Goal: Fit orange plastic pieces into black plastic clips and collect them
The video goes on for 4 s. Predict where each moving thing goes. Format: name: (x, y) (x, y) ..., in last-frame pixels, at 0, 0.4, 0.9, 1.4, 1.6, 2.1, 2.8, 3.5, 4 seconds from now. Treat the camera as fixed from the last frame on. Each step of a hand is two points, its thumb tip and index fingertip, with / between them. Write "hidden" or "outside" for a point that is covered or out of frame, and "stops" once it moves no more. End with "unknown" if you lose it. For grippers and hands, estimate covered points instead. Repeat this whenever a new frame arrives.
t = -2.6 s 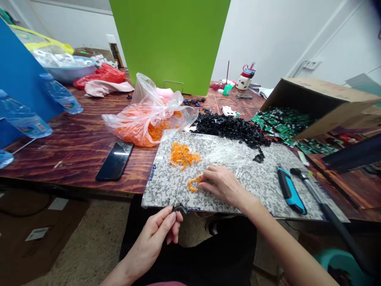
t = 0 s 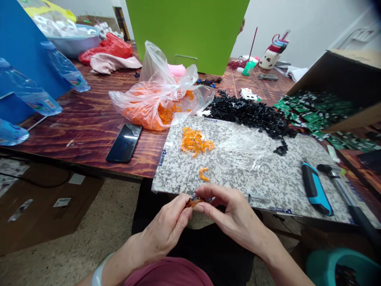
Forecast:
black plastic clip: (193, 199) (194, 201) (194, 204) (194, 205) (195, 204) (195, 206) stops
orange plastic piece: (195, 203) (193, 205) (193, 207) (193, 208) (194, 208) (194, 209) (195, 209) stops
left hand: (190, 209)/(197, 215) (191, 210)/(199, 216) (190, 212)/(197, 219) (191, 214)/(197, 223) (191, 214)/(197, 223) (190, 216)/(196, 225) (189, 215)/(195, 222) (190, 217)/(192, 229) (193, 215)/(197, 223)
right hand: (197, 206)/(195, 198) (197, 206)/(194, 204) (197, 209)/(196, 210) (199, 209)/(198, 211) (201, 209)/(198, 211) (197, 212)/(198, 214) (196, 217)/(197, 206) (200, 216)/(201, 217) (202, 214)/(202, 215)

